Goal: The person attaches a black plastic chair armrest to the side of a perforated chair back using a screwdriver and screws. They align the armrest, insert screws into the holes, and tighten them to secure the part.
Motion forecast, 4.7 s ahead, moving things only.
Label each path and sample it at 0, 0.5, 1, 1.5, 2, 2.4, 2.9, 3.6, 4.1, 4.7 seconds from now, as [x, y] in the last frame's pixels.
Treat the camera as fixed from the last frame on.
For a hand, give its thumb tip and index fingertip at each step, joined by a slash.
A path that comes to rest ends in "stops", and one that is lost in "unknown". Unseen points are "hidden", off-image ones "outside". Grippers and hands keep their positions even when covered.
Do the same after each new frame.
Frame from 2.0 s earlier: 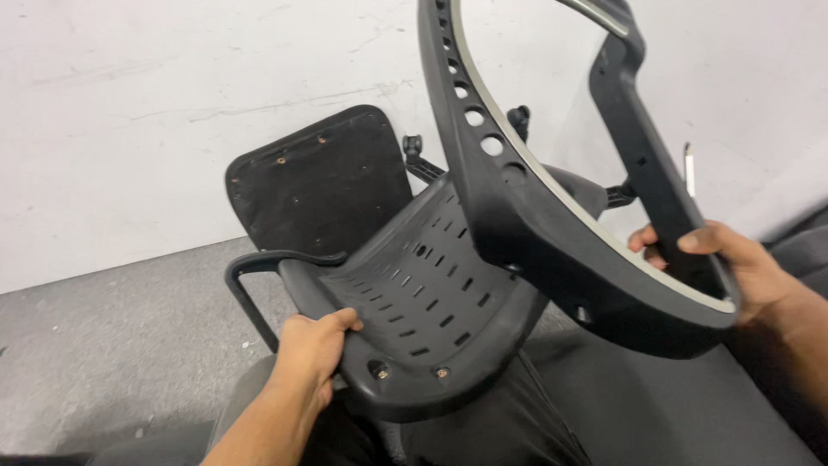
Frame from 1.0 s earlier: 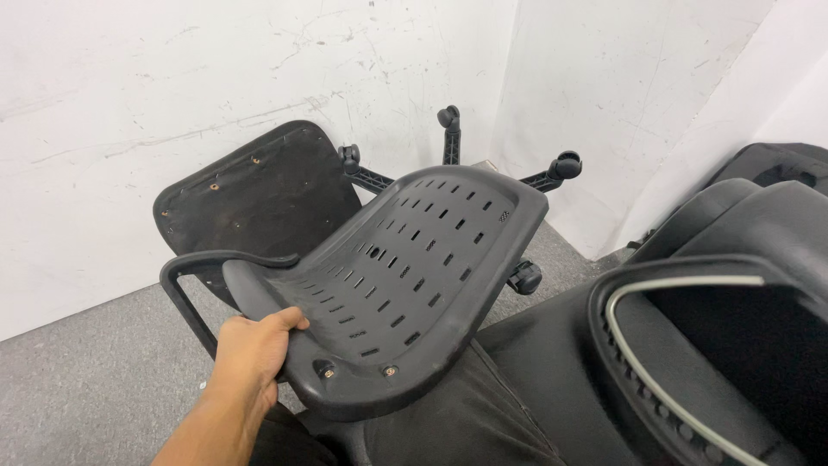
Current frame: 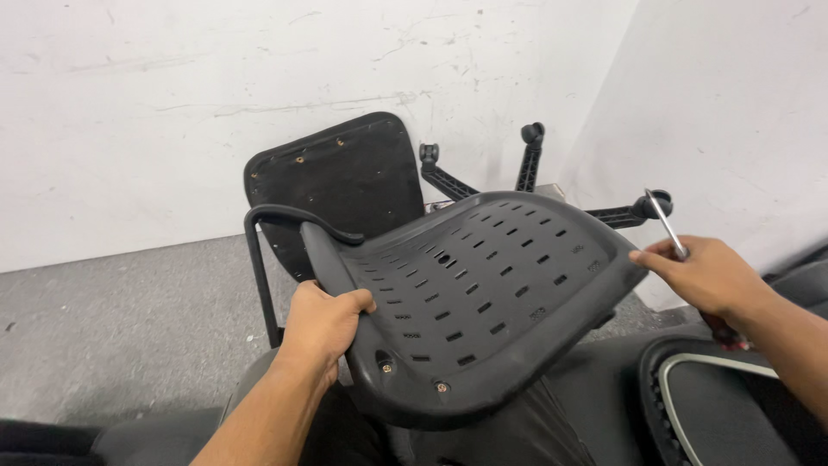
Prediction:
perforated black chair back: [466, 298] [445, 323] [454, 324] [453, 317] [464, 230] [450, 249] [439, 237] [393, 191] [411, 192] [360, 180]
black loop armrest with silver trim: [269, 246] [249, 246] [253, 258] [231, 278] [186, 284] [155, 326] [119, 320] [187, 343] [188, 354] [126, 354]
red and black screwdriver: [692, 269] [406, 254] [454, 269] [430, 279] [412, 207] [394, 240] [453, 237] [428, 212] [430, 223] [423, 204]
left hand: [369, 302]/[351, 299] [357, 306]/[350, 292] [361, 316]/[347, 304] [334, 325]/[315, 313] [375, 318]/[342, 315] [249, 304]/[274, 303] [276, 298]/[256, 274] [351, 335]/[305, 314] [151, 265]/[155, 302] [132, 272]/[182, 268]
right hand: [636, 259]/[651, 268] [351, 248]/[373, 268] [423, 270]/[438, 280] [397, 284]/[408, 289] [399, 246]/[408, 213] [393, 274]/[394, 250] [402, 246]/[418, 226] [398, 170]/[408, 163] [396, 186]/[408, 175] [379, 160]/[386, 155]

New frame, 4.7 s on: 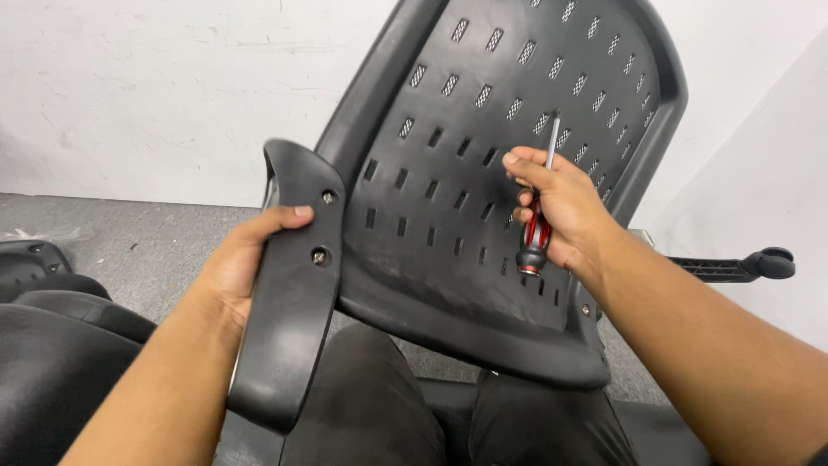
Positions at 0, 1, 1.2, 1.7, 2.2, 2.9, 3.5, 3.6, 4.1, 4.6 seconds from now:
perforated black chair back: [492, 175] [453, 207] [457, 205] [453, 201] [450, 210] [447, 201] [454, 206] [454, 209] [451, 199] [447, 194]
black loop armrest with silver trim: [287, 278] [225, 284] [229, 280] [232, 286] [221, 278] [226, 269] [221, 272] [222, 273] [220, 274] [218, 266]
red and black screwdriver: [540, 207] [497, 265] [489, 278] [459, 302] [443, 290] [413, 273] [411, 270] [412, 272] [403, 264] [402, 254]
left hand: [309, 214]/[333, 222] [306, 235]/[305, 234] [308, 234]/[305, 226] [304, 241]/[323, 229] [293, 237]/[315, 238] [301, 233]/[295, 218] [297, 239]/[295, 220] [298, 241]/[297, 222] [298, 236]/[297, 221] [300, 230]/[294, 222]
right hand: [509, 161]/[513, 158] [460, 243]/[454, 240] [469, 264]/[443, 249] [432, 295]/[427, 287] [456, 308]/[445, 290] [422, 290]/[418, 262] [444, 284]/[424, 262] [447, 282]/[418, 258] [414, 278]/[463, 324] [444, 247]/[446, 287]

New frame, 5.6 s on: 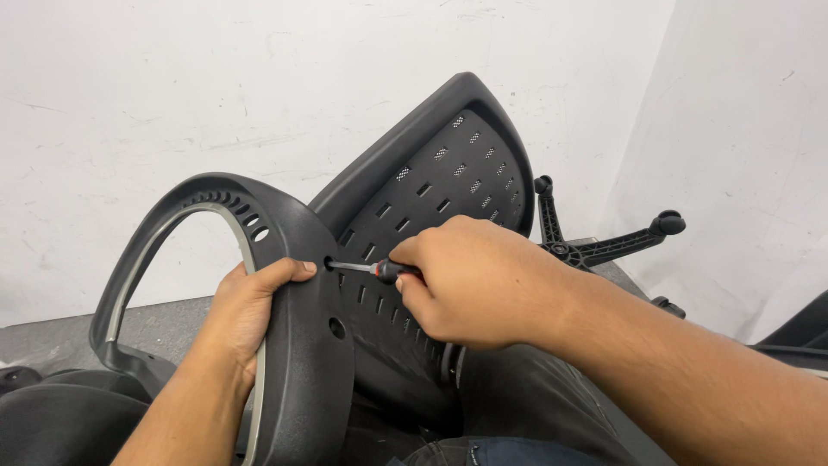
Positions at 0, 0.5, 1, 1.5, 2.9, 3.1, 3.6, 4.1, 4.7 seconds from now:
perforated black chair back: [420, 227] [412, 229] [427, 223] [432, 216] [431, 207] [430, 206] [418, 208] [413, 205] [382, 223]
black loop armrest with silver trim: [237, 313] [232, 314] [250, 295] [261, 286] [259, 288] [258, 291] [253, 297] [256, 283] [261, 325]
red and black screwdriver: [388, 271] [426, 309] [424, 306] [421, 298] [414, 297] [404, 286] [394, 285] [422, 286] [436, 316]
left hand: [307, 267]/[301, 265] [293, 270]/[304, 280] [319, 286]/[306, 271] [319, 280]/[311, 267] [314, 276]/[306, 270] [316, 275]/[307, 269] [304, 260]/[301, 272] [319, 266]/[316, 267] [338, 310]/[324, 314]
right hand: [412, 290]/[416, 288] [465, 309]/[447, 322] [448, 327]/[424, 309] [443, 311]/[423, 300] [432, 307]/[418, 296] [433, 271]/[422, 301] [415, 277]/[427, 314] [432, 289]/[429, 305] [463, 315]/[435, 316]

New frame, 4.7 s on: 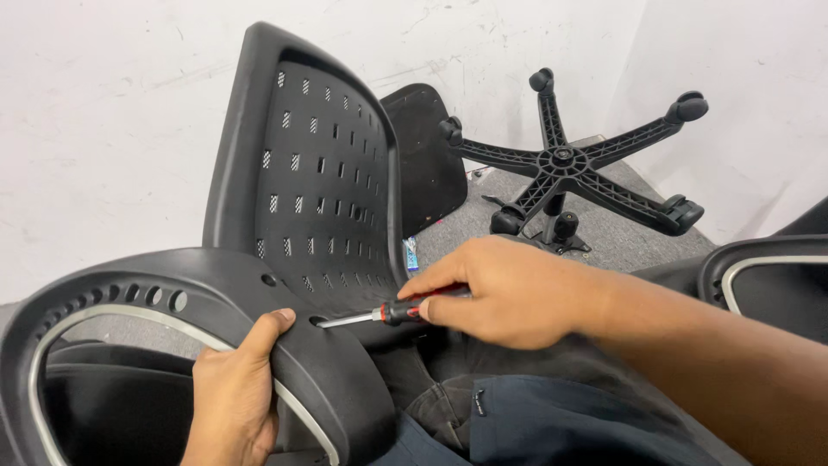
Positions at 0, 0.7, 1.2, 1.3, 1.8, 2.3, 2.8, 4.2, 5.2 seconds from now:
red and black screwdriver: [397, 312] [405, 317] [397, 316] [398, 316] [407, 311] [406, 303] [409, 302] stops
left hand: [285, 315]/[277, 312] [288, 319]/[280, 312] [281, 319]/[272, 308] [281, 317]/[272, 305] [280, 318]/[270, 305] [281, 317]/[272, 309] [284, 320]/[273, 313] [281, 319]/[276, 319] [286, 316]/[277, 331]
right hand: [429, 309]/[399, 307] [434, 315]/[418, 319] [444, 306]/[419, 304] [438, 309]/[409, 307] [441, 331]/[408, 304] [434, 327]/[411, 307] [438, 322]/[409, 300] [443, 305]/[438, 298] [452, 295]/[431, 286]

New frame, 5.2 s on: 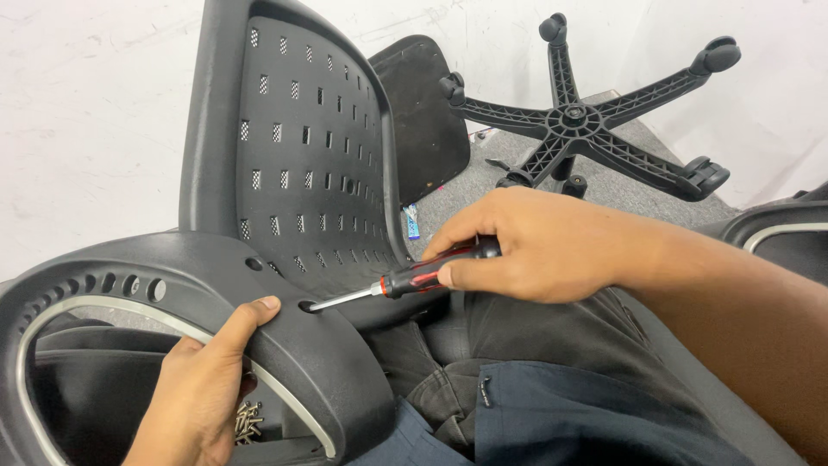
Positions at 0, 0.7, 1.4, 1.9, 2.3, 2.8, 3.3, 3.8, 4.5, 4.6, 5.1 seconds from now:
perforated black chair back: [298, 166] [296, 165] [295, 162] [291, 165] [288, 163] [286, 172] [288, 184] stops
black loop armrest with silver trim: [192, 347] [188, 348] [186, 345] [184, 349] [183, 350] [173, 376] [176, 383] stops
red and black screwdriver: [404, 281] [398, 280] [391, 276] [392, 279] [389, 270] [385, 284] [400, 287] [398, 286] [401, 274] stops
left hand: [270, 302]/[265, 315] [263, 305]/[260, 312] [263, 303]/[261, 309] [263, 305]/[257, 313] [262, 307]/[260, 310] [262, 304]/[266, 320] [270, 310]/[270, 325] [268, 310]/[265, 331] [269, 303]/[274, 324] [270, 307]/[273, 329] [271, 309]/[276, 331]
right hand: [446, 279]/[424, 267] [446, 298]/[406, 266] [433, 287]/[398, 259] [431, 257]/[428, 269] [414, 286]/[394, 252] [425, 271]/[417, 284] [430, 288]/[433, 279] [434, 270]/[444, 292] [432, 287]/[420, 257] [444, 285]/[460, 269] [446, 288]/[425, 260]

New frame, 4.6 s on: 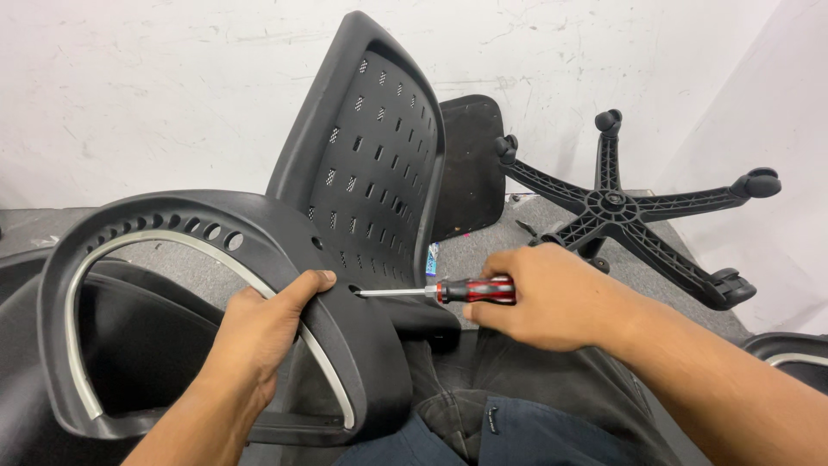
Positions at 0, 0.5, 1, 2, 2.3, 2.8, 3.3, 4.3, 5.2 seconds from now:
red and black screwdriver: [446, 291] [451, 284] [446, 289] [448, 281] [452, 271] [451, 269] [447, 279] stops
left hand: [325, 278]/[313, 301] [325, 281]/[316, 304] [322, 280]/[314, 298] [327, 275]/[319, 296] [329, 272]/[316, 293] [328, 275]/[318, 292] [328, 273]/[320, 293] [327, 275]/[322, 288] [330, 275]/[327, 285]
right hand: [481, 303]/[496, 295] [485, 305]/[471, 276] [481, 287]/[477, 298] [489, 274]/[498, 294] [481, 286]/[459, 246] [482, 281]/[459, 255] [481, 269]/[487, 295] [482, 282]/[466, 276] [491, 270]/[493, 283]

